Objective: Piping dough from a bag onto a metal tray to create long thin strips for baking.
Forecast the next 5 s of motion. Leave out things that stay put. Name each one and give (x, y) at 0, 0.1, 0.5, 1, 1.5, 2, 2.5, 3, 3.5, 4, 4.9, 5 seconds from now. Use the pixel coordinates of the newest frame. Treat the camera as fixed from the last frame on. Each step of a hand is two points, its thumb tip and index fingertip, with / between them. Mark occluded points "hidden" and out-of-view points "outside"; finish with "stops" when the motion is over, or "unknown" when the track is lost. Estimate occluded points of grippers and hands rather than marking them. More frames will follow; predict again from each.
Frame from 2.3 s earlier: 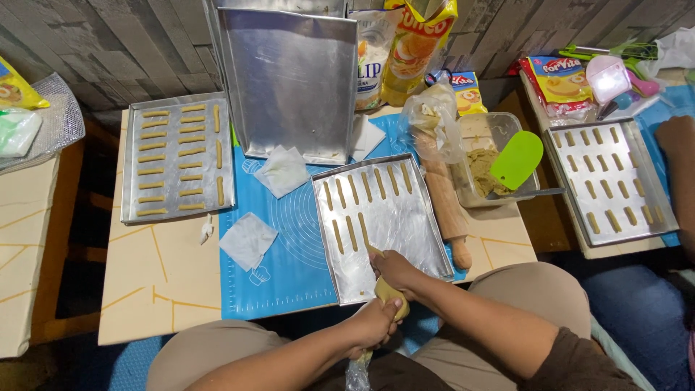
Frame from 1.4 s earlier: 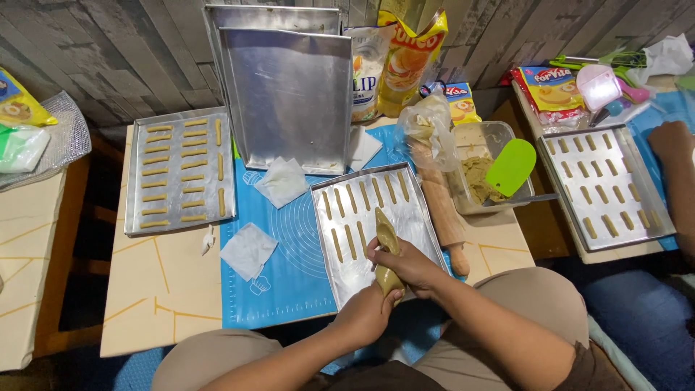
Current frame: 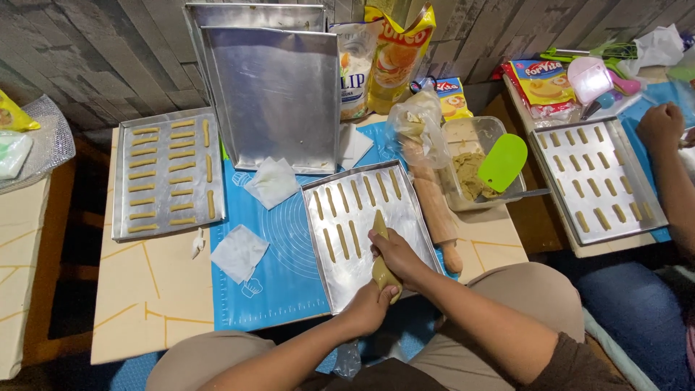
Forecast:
plastic piping bag of dough: (384, 272) (383, 270) (383, 269) (382, 268) (382, 268) (384, 274) (387, 279) (391, 288) (393, 294) (395, 297) (393, 275) (395, 274)
left hand: (395, 284)/(393, 291) (392, 282)/(391, 290) (393, 275)/(389, 291) (392, 271)/(388, 290) (394, 272)/(390, 292) (392, 277)/(389, 298) (396, 283)/(390, 305) (398, 292)/(396, 310) (400, 299)/(400, 314) (402, 304)/(401, 319) (406, 294)/(403, 299) (408, 291)/(404, 296)
right hand: (372, 231)/(374, 243) (371, 233)/(374, 246) (369, 229)/(371, 251) (362, 231)/(370, 247) (361, 232)/(372, 246) (367, 235)/(371, 248) (369, 241)/(375, 254) (373, 247)/(377, 261) (375, 254)/(381, 266) (378, 258)/(382, 271) (376, 253)/(378, 243) (379, 245)/(383, 242)

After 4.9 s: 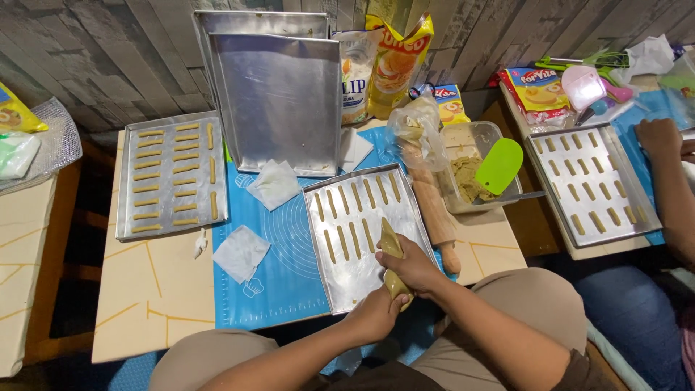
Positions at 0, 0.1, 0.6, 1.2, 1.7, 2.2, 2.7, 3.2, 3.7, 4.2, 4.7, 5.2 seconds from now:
plastic piping bag of dough: (393, 276) (395, 275) (400, 259) (397, 259) (399, 258) (404, 268) (402, 267) (401, 267) (403, 272) (407, 279) (412, 289) (416, 296)
left hand: (406, 294)/(403, 299) (407, 291)/(404, 297) (406, 273)/(407, 279) (407, 274)/(406, 278) (410, 269)/(411, 274) (413, 274)/(411, 290) (409, 270)/(410, 283) (410, 270)/(410, 283) (412, 274)/(412, 289) (414, 282)/(416, 296) (419, 291)/(420, 311) (421, 300)/(423, 316)
right hand: (377, 254)/(378, 244) (379, 246)/(384, 244) (382, 245)/(391, 235) (381, 235)/(382, 240) (386, 231)/(385, 223) (382, 228)/(389, 234) (380, 229)/(388, 239) (379, 229)/(387, 242) (381, 232)/(391, 245) (385, 239)/(393, 253) (390, 247)/(397, 261) (393, 255)/(400, 270)

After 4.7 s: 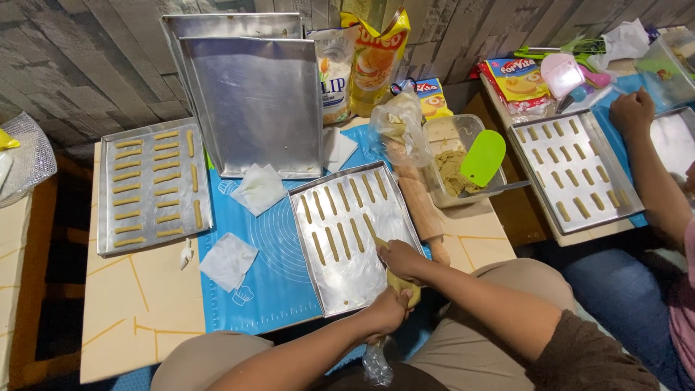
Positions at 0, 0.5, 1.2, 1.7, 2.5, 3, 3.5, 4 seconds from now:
plastic piping bag of dough: (402, 286) (406, 292) (389, 273) (381, 250) (382, 254) (388, 260) (397, 253) (400, 261)
left hand: (408, 287)/(411, 307) (411, 297)/(414, 312) (402, 289)/(402, 296) (396, 275)/(389, 277) (400, 280)/(390, 269) (409, 287)/(400, 276) (423, 268)/(405, 263) (424, 271)/(407, 270)
right hand: (378, 245)/(386, 258) (381, 253)/(390, 267) (365, 254)/(367, 236) (361, 247)/(367, 227) (363, 234)/(371, 237) (363, 225)/(374, 235) (379, 218)/(384, 219) (377, 223)/(393, 228)

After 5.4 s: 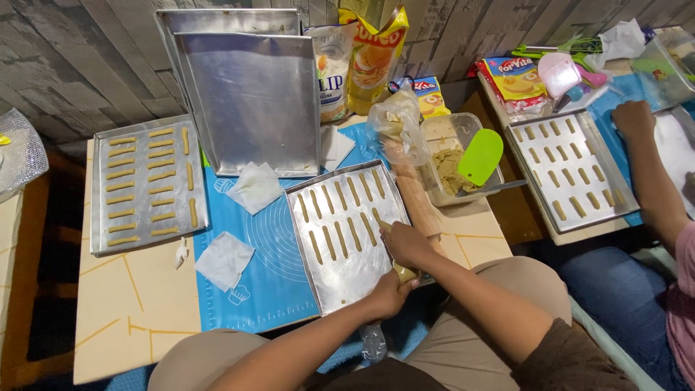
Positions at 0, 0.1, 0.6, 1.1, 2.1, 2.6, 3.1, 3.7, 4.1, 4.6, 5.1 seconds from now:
plastic piping bag of dough: (402, 270) (403, 271) (407, 278) (411, 284) (389, 247) (301, 201) (303, 202) (312, 206) (319, 210) (364, 227) (383, 238)
metal baking tray with dough strips: (355, 232) (355, 232) (355, 232) (355, 232) (355, 232) (358, 237) (357, 236) (356, 238) (349, 240) (341, 242) (341, 242)
left hand: (418, 278)/(410, 277) (418, 280)/(411, 279) (421, 288)/(418, 284) (424, 294)/(421, 294) (400, 266)/(396, 257) (315, 220)/(316, 212) (317, 221)/(318, 211) (324, 223)/(327, 213) (333, 226)/(333, 219) (358, 252)/(357, 236) (380, 259)/(382, 251)
right hand: (383, 233)/(395, 240) (384, 234)/(396, 241) (387, 238)/(391, 247) (390, 243)/(396, 256) (386, 200)/(376, 216) (385, 175)/(391, 182) (382, 181)/(391, 176) (378, 184)/(388, 182) (372, 199)/(382, 198) (384, 185)/(347, 203) (372, 214)/(377, 209)

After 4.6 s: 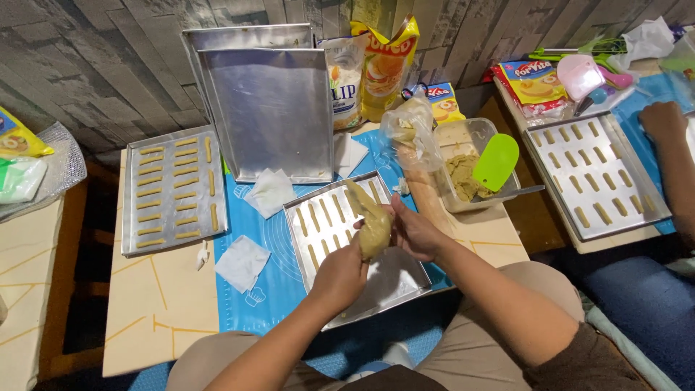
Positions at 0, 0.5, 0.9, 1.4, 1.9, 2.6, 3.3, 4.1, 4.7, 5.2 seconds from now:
plastic piping bag of dough: (374, 230) (393, 242) (396, 258) (400, 258) (415, 268) (408, 265) (410, 267) (416, 277) (423, 288) (426, 294)
left hand: (367, 255)/(366, 240) (390, 263)/(393, 255) (409, 276)/(405, 273) (416, 273)/(415, 272) (430, 282)/(426, 286) (427, 270)/(417, 275) (429, 271)/(423, 276) (430, 285)/(427, 288) (437, 296)/(432, 298) (440, 303)/(436, 306)
right hand: (393, 189)/(358, 207) (383, 218)/(388, 213) (375, 225)/(377, 228) (383, 217)/(393, 226) (390, 228)/(400, 235) (388, 224)/(402, 231) (392, 229)/(405, 236) (402, 247)/(408, 248) (408, 256)/(414, 257) (404, 255)/(415, 267)

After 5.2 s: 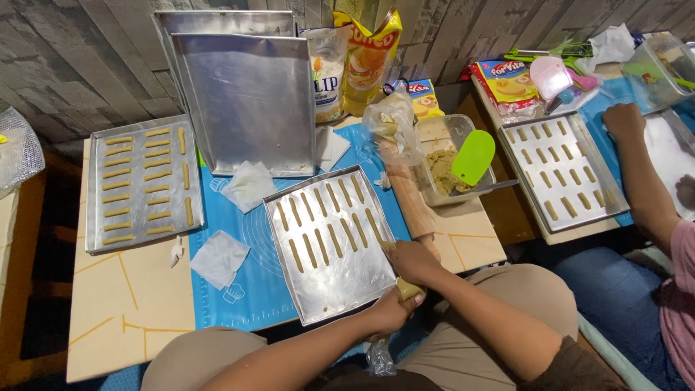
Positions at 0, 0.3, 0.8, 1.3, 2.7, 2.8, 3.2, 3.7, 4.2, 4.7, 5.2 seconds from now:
plastic piping bag of dough: (407, 287) (411, 287) (357, 242) (205, 190) (224, 237) stops
green plastic dough scraper: (474, 157) (474, 157) (474, 157) (475, 162) (477, 135) (477, 136) (482, 122) (485, 120) (487, 112) (451, 117) (363, 205)
left hand: (422, 295)/(418, 297) (425, 297)/(422, 299) (364, 241)/(362, 232) (194, 198)/(197, 189) (270, 217)/(271, 206) (271, 218)/(272, 207) (270, 222)/(262, 209) (272, 213)/(264, 200) (286, 217)/(287, 209) (280, 210)/(282, 199) (306, 205)/(307, 194)
right hand: (386, 248)/(396, 260) (385, 249)/(400, 267) (380, 220)/(357, 216) (478, 137)/(481, 126) (495, 128)/(494, 123) (494, 127)/(494, 123) (506, 120)/(506, 118) (487, 136)/(492, 127) (495, 130)/(498, 126) (461, 134)/(465, 132) (375, 199)/(375, 187)

